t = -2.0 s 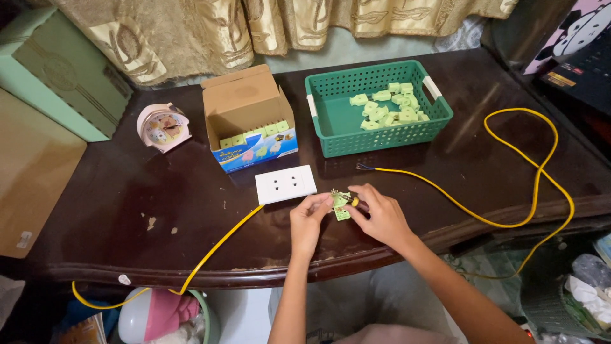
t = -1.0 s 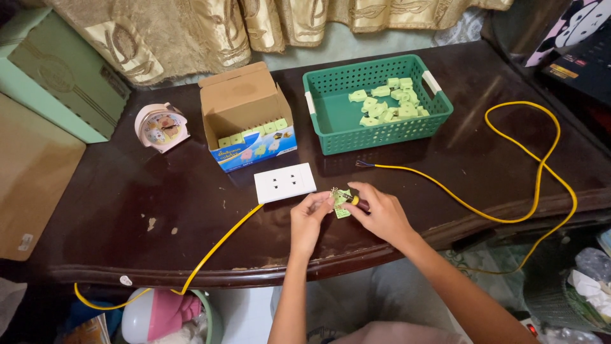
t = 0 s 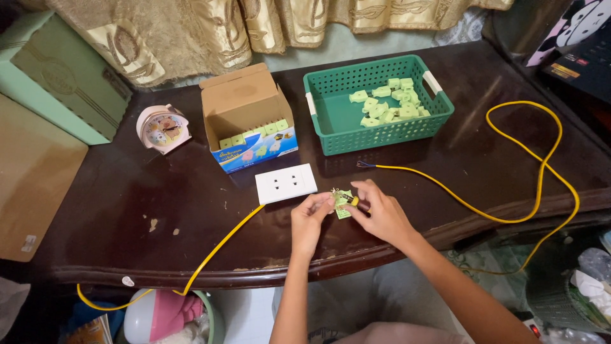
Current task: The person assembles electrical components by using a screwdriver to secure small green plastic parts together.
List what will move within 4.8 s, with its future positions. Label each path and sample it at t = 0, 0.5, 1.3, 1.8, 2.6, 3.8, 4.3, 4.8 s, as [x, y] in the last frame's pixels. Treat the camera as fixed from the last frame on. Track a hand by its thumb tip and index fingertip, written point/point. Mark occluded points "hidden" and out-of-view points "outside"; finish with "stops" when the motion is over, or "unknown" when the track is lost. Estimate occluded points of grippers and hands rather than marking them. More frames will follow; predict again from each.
red and yellow screwdriver: [357, 202] [357, 193] [358, 200] [356, 197] [358, 202] [373, 186] [373, 189] [383, 195]
small metal plug prong: [334, 193] [333, 191] [334, 193] [332, 193] [332, 195] [338, 209] [339, 210] hidden
left hand: [335, 200]/[333, 193] [333, 200]/[331, 192] [335, 201]/[333, 194] [333, 202]/[332, 195] [334, 204]/[332, 192] [337, 214]/[338, 208] [332, 219]/[339, 217] [342, 222]/[336, 222]
right hand: [348, 209]/[354, 186] [350, 196]/[352, 191] [351, 204]/[357, 196] [350, 200]/[351, 192] [350, 206]/[356, 197] [362, 187]/[376, 184] [362, 192]/[377, 185] [338, 197]/[338, 189]

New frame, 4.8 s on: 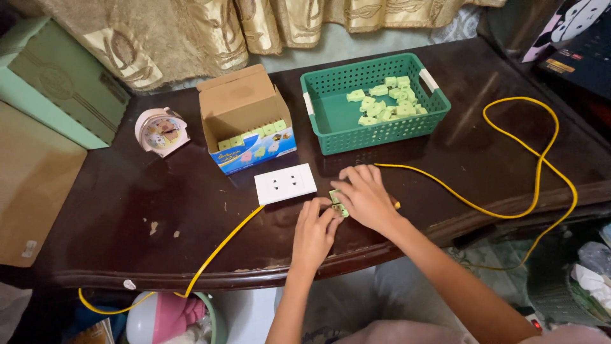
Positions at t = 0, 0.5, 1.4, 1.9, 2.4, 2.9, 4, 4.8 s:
light green plug: [342, 209] [346, 208] [345, 201] [355, 195] [349, 192] [335, 196] [312, 180] [321, 182]
light green plug cover half: [336, 196] [351, 203] hidden hidden hidden hidden hidden hidden
left hand: [341, 220]/[336, 220] [341, 218]/[337, 216] [328, 202]/[330, 194] [338, 198]/[334, 195] [332, 195]/[328, 200] [333, 197]/[326, 194] [315, 188]/[312, 181] [324, 190]/[322, 183]
right hand: [336, 195]/[336, 187] [348, 212]/[349, 206] [343, 207]/[344, 195] [356, 200]/[354, 186] [353, 192]/[352, 180] [339, 198]/[335, 185] [338, 204]/[344, 194] [343, 207]/[350, 204]

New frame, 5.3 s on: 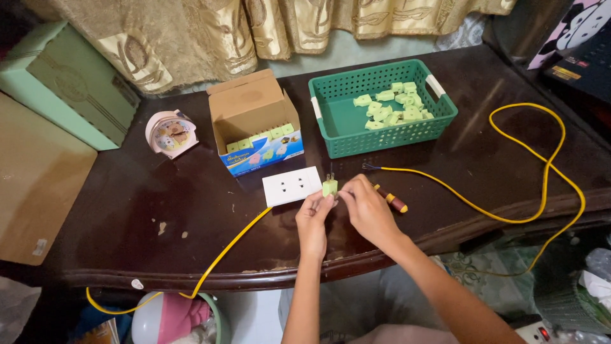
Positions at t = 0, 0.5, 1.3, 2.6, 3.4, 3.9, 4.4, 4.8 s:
red and yellow screwdriver: [387, 196] [387, 196] [387, 196] [348, 206] [352, 204] [353, 201] [359, 207] [358, 207]
right hand: [340, 193]/[346, 195] [332, 193]/[336, 192] [332, 193]/[339, 187] [339, 212]/[346, 204] [349, 195]/[352, 208] [352, 196]/[355, 205] [348, 216]/[357, 208] [348, 195]/[349, 191]

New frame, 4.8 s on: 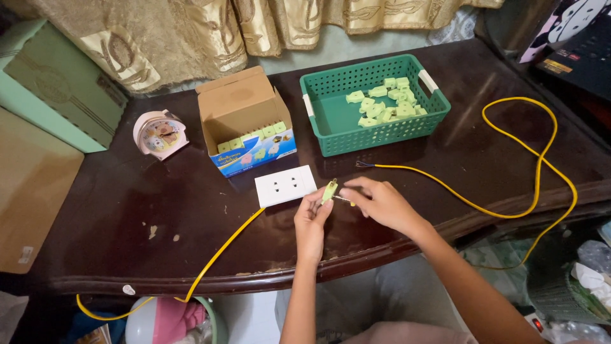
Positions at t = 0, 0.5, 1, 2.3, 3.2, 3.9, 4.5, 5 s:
red and yellow screwdriver: [354, 204] [351, 200] [351, 206] [345, 223] [354, 210] [383, 224] stops
light green plug: [329, 191] [327, 191] [326, 193] [325, 197] [309, 196] [282, 117] [290, 132] [286, 128]
left hand: [332, 202]/[328, 189] [329, 201]/[326, 189] [326, 201]/[326, 187] [320, 206]/[322, 193] [306, 206]/[306, 195] [283, 118]/[275, 123] [286, 131]/[272, 129] [333, 90]/[332, 88]
right hand: [344, 192]/[344, 187] [349, 196]/[352, 204] [342, 209]/[345, 212] [336, 213]/[337, 227] [348, 215]/[353, 226] [371, 223]/[374, 224] stops

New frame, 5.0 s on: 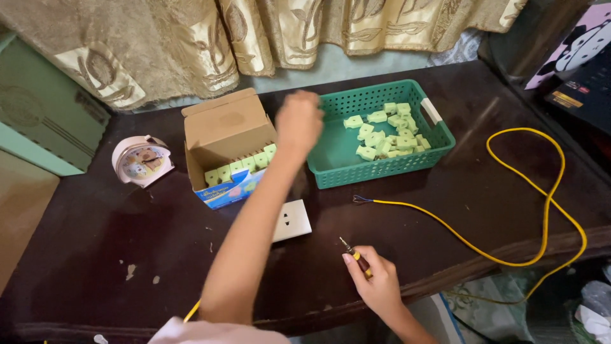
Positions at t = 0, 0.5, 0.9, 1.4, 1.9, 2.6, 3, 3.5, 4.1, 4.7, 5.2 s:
red and yellow screwdriver: [359, 259] [357, 258] [359, 259] [358, 263] [357, 241] [360, 232] [355, 230] [341, 229] [328, 232] [327, 233] [335, 231]
light green plug: [366, 152] [364, 152] [357, 135] [329, 224] [327, 257] [333, 251] stops
left hand: [315, 114]/[313, 112] [361, 161]/[357, 153] [347, 142]/[344, 134] [342, 228]/[332, 201] [341, 257]/[329, 241] [342, 254]/[330, 237] [343, 257]/[330, 240] [342, 258]/[329, 242] [338, 256]/[331, 241] stops
right hand: [348, 259]/[352, 259] [345, 258]/[351, 256] [348, 259]/[353, 259] [346, 261]/[349, 262] [352, 245]/[354, 225] [359, 236]/[363, 224] [363, 220]/[363, 209] [343, 224]/[334, 213] [327, 228]/[309, 215] [326, 222]/[314, 222] [331, 222]/[326, 216]

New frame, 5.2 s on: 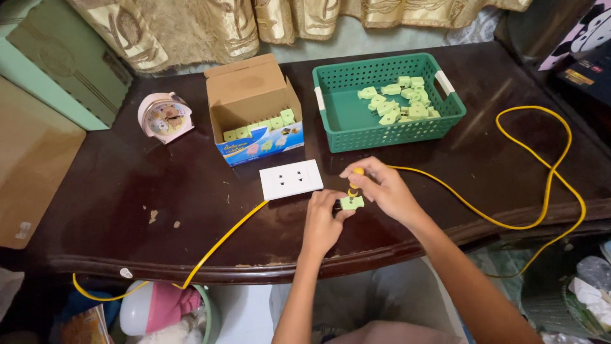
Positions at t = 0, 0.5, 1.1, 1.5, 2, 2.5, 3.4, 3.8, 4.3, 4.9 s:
red and yellow screwdriver: [355, 185] [356, 188] [371, 208] [369, 205] [370, 204] [368, 207] [363, 204] [363, 205] [362, 206] [362, 201]
right hand: [352, 177]/[348, 172] [358, 174]/[349, 163] [374, 203]/[373, 219] [369, 209]/[378, 213] [366, 207]/[379, 216] [365, 207]/[366, 217] [357, 208]/[368, 212] [367, 207]/[364, 201] [363, 209]/[370, 217] [369, 215]/[359, 195]

